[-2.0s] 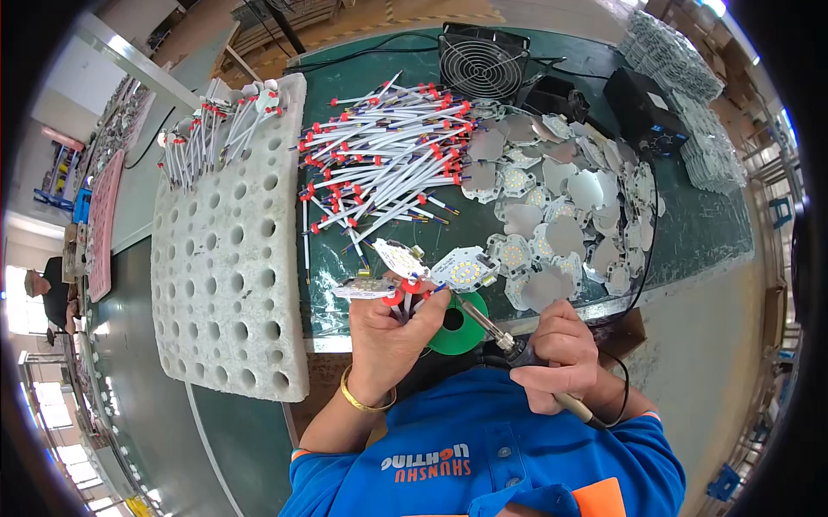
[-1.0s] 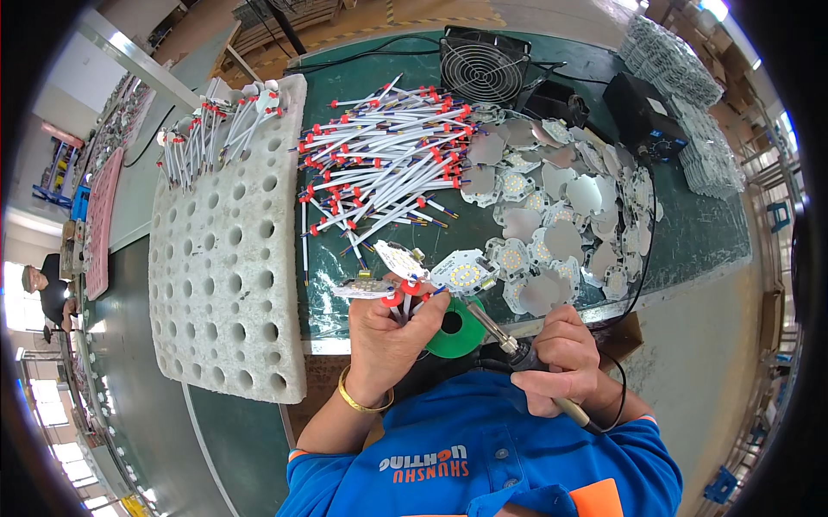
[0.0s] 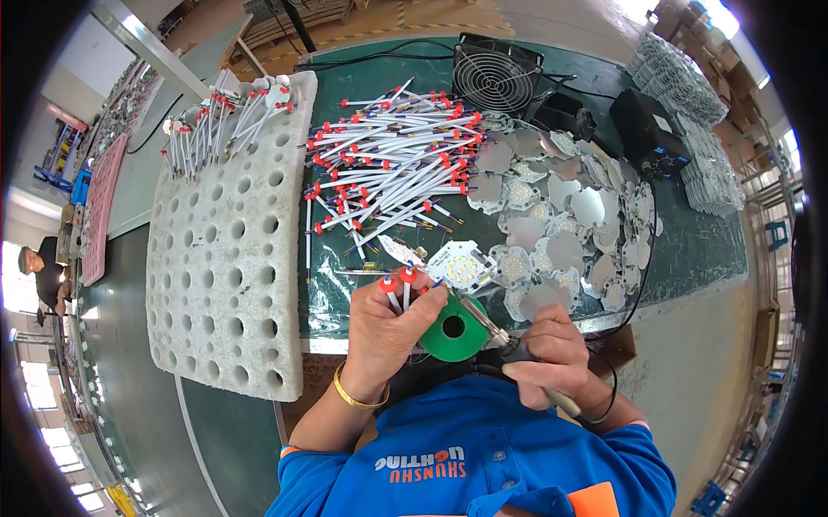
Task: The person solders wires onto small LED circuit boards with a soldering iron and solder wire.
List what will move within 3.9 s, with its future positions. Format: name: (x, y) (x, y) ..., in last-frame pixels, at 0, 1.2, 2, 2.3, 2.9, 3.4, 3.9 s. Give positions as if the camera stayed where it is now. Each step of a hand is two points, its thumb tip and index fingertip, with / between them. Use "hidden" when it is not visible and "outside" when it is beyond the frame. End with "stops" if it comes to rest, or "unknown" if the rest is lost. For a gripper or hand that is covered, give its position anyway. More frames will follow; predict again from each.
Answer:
soldering iron: (517, 353) (510, 240) (512, 253) (506, 260) (484, 294) (481, 303) (513, 244)
bunch of wired LED boards: (406, 274) (408, 256) (422, 264) (420, 265) (384, 267) (398, 265) (412, 253)
left hand: (440, 290)/(436, 293) (448, 277)/(451, 257) (453, 273)/(456, 261) (450, 274)/(454, 265) (415, 264)/(420, 265) (429, 263)/(422, 266) (440, 261)/(439, 258)
right hand: (515, 372)/(503, 369) (479, 265)/(503, 264) (480, 277)/(507, 279) (471, 286)/(500, 283) (464, 331)/(472, 316) (445, 316)/(463, 333) (458, 298)/(495, 278)

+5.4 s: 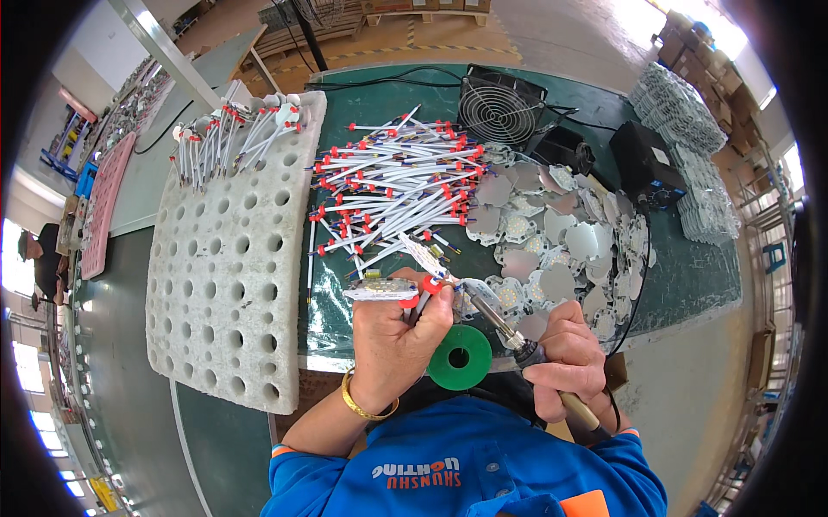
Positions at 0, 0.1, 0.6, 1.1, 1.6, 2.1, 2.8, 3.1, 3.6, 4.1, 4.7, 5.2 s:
soldering iron: (530, 357) (530, 357) (520, 357) (531, 307) (505, 280) (492, 267) (539, 278) (516, 275) (508, 258) (519, 254) (500, 265) (498, 270)
bunch of wired LED boards: (417, 286) (416, 286) (418, 285) (422, 274) (414, 266) (425, 264) (368, 248) (378, 234) (439, 225) (348, 257) (355, 282) (391, 270)
round white LED board: hidden hidden hidden hidden hidden hidden (499, 294) (495, 294) (491, 289) (490, 289) (480, 292) (479, 293)
left hand: (447, 291)/(444, 297) (449, 290)/(445, 295) (447, 288)/(446, 290) (446, 282)/(449, 281) (448, 285)/(454, 282) (453, 270)/(459, 290) (381, 260)/(398, 245) (408, 252)/(411, 238) (441, 258)/(439, 240) (351, 274)/(372, 266) (367, 292)/(363, 287) (411, 282)/(397, 273)
right hand: (534, 371)/(526, 370) (533, 374)/(525, 372) (521, 372)/(510, 372) (522, 327)/(521, 320) (488, 309)/(507, 300) (479, 293)/(496, 284) (520, 306)/(529, 294) (504, 317)/(508, 290) (497, 300)/(496, 275) (497, 292)/(508, 275) (494, 298)/(489, 279) (492, 301)/(485, 286)

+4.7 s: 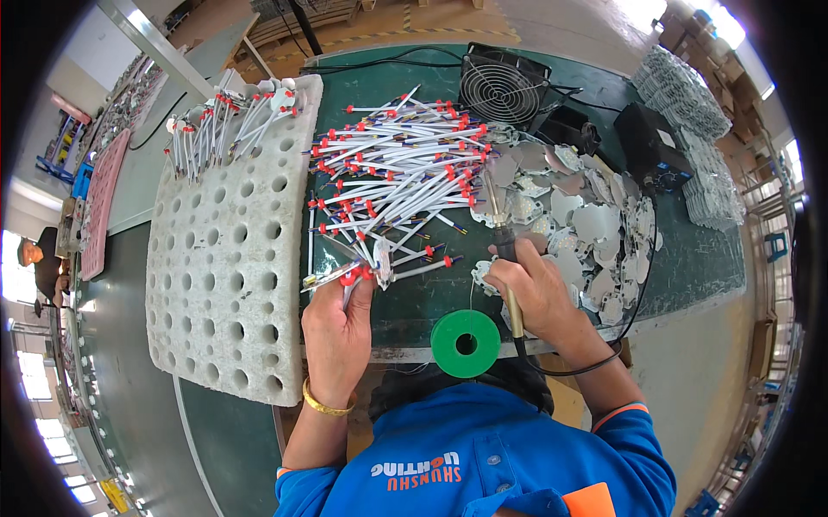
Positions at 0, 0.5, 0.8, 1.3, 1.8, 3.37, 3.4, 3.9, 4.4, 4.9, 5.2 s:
soldering iron: (506, 247) (503, 252) (515, 247) (513, 254) (514, 252) (520, 195) (520, 192) (550, 181) (531, 198) (527, 196) (523, 193)
bunch of wired LED boards: (356, 268) (393, 254) (307, 197) (233, 93) (272, 104) stops
round white LED board: (485, 275) (484, 276) (493, 276) (492, 278) (491, 282) (492, 236) (492, 232) (515, 213) (506, 229) (506, 225) (496, 230)
white wire with red clip: (422, 269) (422, 269) (422, 269) (422, 269) (422, 269) (444, 256) (446, 251) (478, 234) (479, 239) (481, 232) (474, 238)
left hand: (368, 278)/(364, 273) (414, 265)/(399, 257) (307, 219)/(304, 212) (241, 105)/(241, 105) (242, 133)/(234, 113) (456, 269)/(449, 252) (459, 264)/(452, 247) (482, 240)/(487, 231) (483, 243)/(483, 238) (480, 240)/(480, 233) (477, 247)/(479, 236)
right hand: (500, 281)/(495, 261) (497, 284)/(491, 268) (505, 275)/(505, 263) (502, 284)/(501, 270) (499, 284)/(507, 274) (502, 237)/(517, 227) (502, 235)/(517, 225) (523, 209)/(541, 208) (513, 235)/(528, 228) (512, 239)/(521, 224) (510, 232)/(523, 221)

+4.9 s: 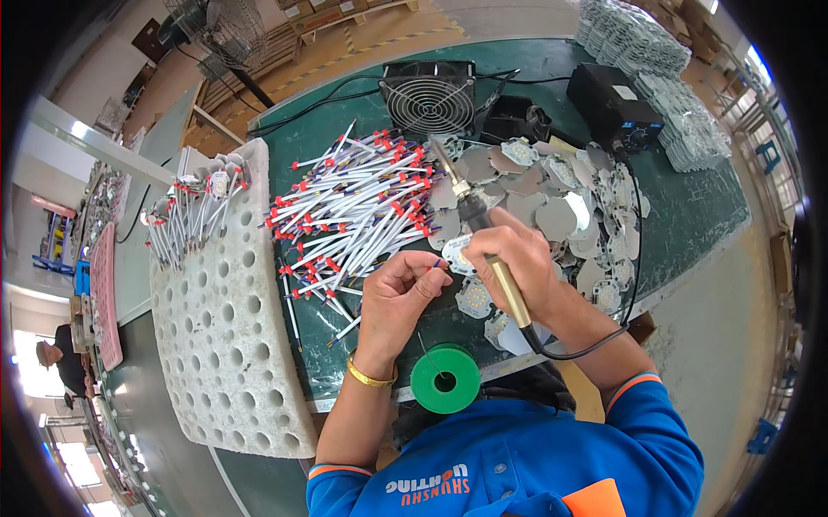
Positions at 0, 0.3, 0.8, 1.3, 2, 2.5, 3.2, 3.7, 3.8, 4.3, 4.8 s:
soldering iron: (476, 216) (470, 215) (460, 227) (459, 228) (540, 273) (531, 371) (521, 370) (509, 360) (504, 355) (513, 304) (466, 248)
round white LED board: (461, 253) (455, 258) (451, 270) (450, 271) (412, 284) (421, 294) (421, 297) (419, 287) (416, 283) (430, 280) (455, 284)
white wire with red clip: (437, 266) (432, 274) (429, 288) (430, 290) hidden hidden hidden hidden hidden hidden (421, 304)
left hand: (442, 272)/(443, 263) (442, 278)/(442, 266) (444, 291)/(435, 294) (445, 293)/(431, 300) (411, 311)/(406, 321) (419, 328)/(416, 321) (422, 326)/(418, 330) (419, 323)/(419, 328) (416, 316)/(415, 326) (428, 309)/(423, 323) (443, 301)/(433, 282)
right hand: (473, 263)/(473, 250) (469, 257)/(474, 246) (458, 273)/(465, 260) (456, 273)/(461, 261) (519, 341)/(533, 308) (539, 384)/(524, 394) (535, 381)/(516, 398) (521, 370)/(505, 382) (517, 365)/(503, 375) (522, 327)/(510, 325) (459, 285)/(469, 273)

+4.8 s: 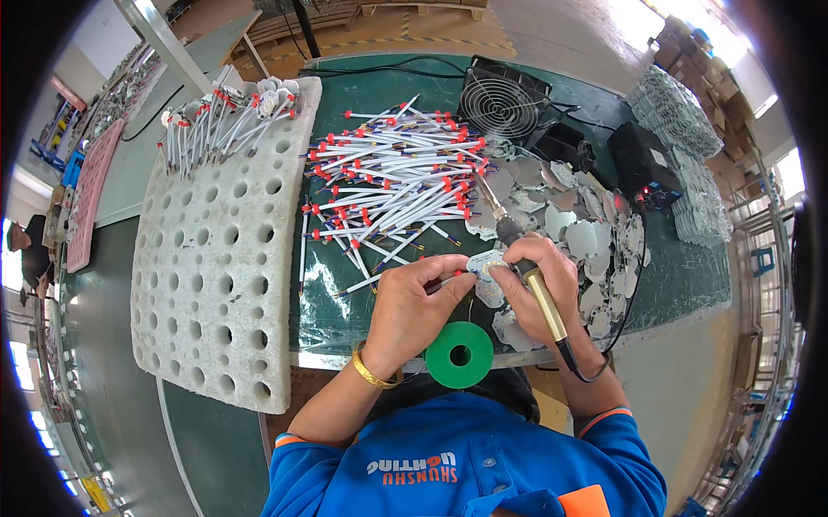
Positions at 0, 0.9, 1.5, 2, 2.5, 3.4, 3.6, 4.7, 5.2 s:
soldering iron: (512, 235) (525, 254) (558, 340) (543, 362) (534, 360) (509, 279) (513, 281) (537, 308) (532, 290)
round white LED board: (488, 266) (490, 272) (483, 296) (483, 309) (484, 306) (486, 302) (488, 305) (390, 223) (427, 228)
round white LED board: hidden hidden hidden hidden hidden hidden hidden (509, 324) (500, 299)
white wire with red clip: (446, 278) (440, 292) (435, 304) (435, 314) hidden hidden hidden (379, 260) (415, 254)
white wire with red clip: (366, 282) (366, 282) (366, 282) (366, 282) (366, 282) (366, 282) (366, 282) (416, 263) (436, 255)
left hand: (468, 281)/(462, 261) (468, 275)/(474, 267) (455, 301)/(458, 290) (453, 312)/(459, 299) unknown
right hand: (494, 267)/(512, 257) (487, 283)/(516, 277) (556, 380)/(559, 352) (550, 381)/(542, 380) (537, 377)/(532, 378) (492, 311)/(507, 297) (497, 307)/(511, 299) (517, 350)/(527, 325) (514, 320)/(521, 307)

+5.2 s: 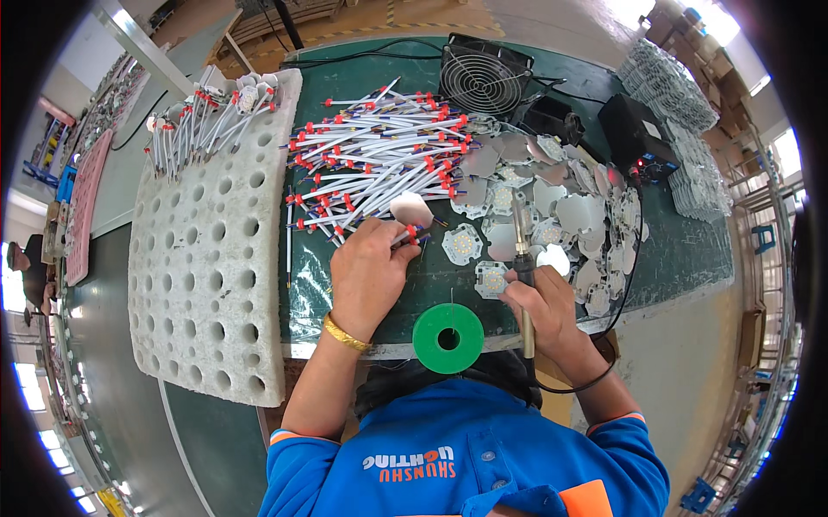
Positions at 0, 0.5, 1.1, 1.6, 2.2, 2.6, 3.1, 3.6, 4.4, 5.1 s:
soldering iron: (524, 269) (527, 225) (521, 206) (554, 193) (548, 198) (536, 199) (519, 206) (537, 192) (515, 191) (522, 187)
round white LED board: (411, 211) (397, 180) (433, 202) (438, 206) (448, 215) (447, 217) (439, 218) (429, 209) stops
round white LED board: (492, 279) (469, 248) (459, 244) (495, 229) (489, 233) (484, 243) (476, 252) (485, 234) (469, 236) (471, 234)
white wire with red clip: (401, 238) (402, 215) (431, 234) (436, 237) (438, 241) (439, 244) (433, 244) (425, 240) (429, 244) (431, 244)
white wire with red clip: (417, 237) (405, 257) (421, 280) (424, 283) (423, 285) (420, 290) (417, 288) hidden hidden hidden
left hand: (412, 249)/(401, 233) (408, 209)/(421, 199) (444, 239)/(449, 226) (448, 237)/(456, 233) (446, 240)/(458, 241) (447, 245)/(459, 247) (441, 246)/(450, 242) (450, 251)/(448, 247) (455, 253)/(456, 249) (457, 251)/(455, 256)
right hand: (508, 301)/(513, 287) (500, 237)/(507, 231) (480, 246)/(500, 234) (506, 230)/(534, 214) (502, 233)/(531, 219) (502, 238)/(524, 223) (494, 242)/(509, 236) (502, 228)/(520, 216) (491, 229)/(503, 219) (492, 227)/(507, 214)

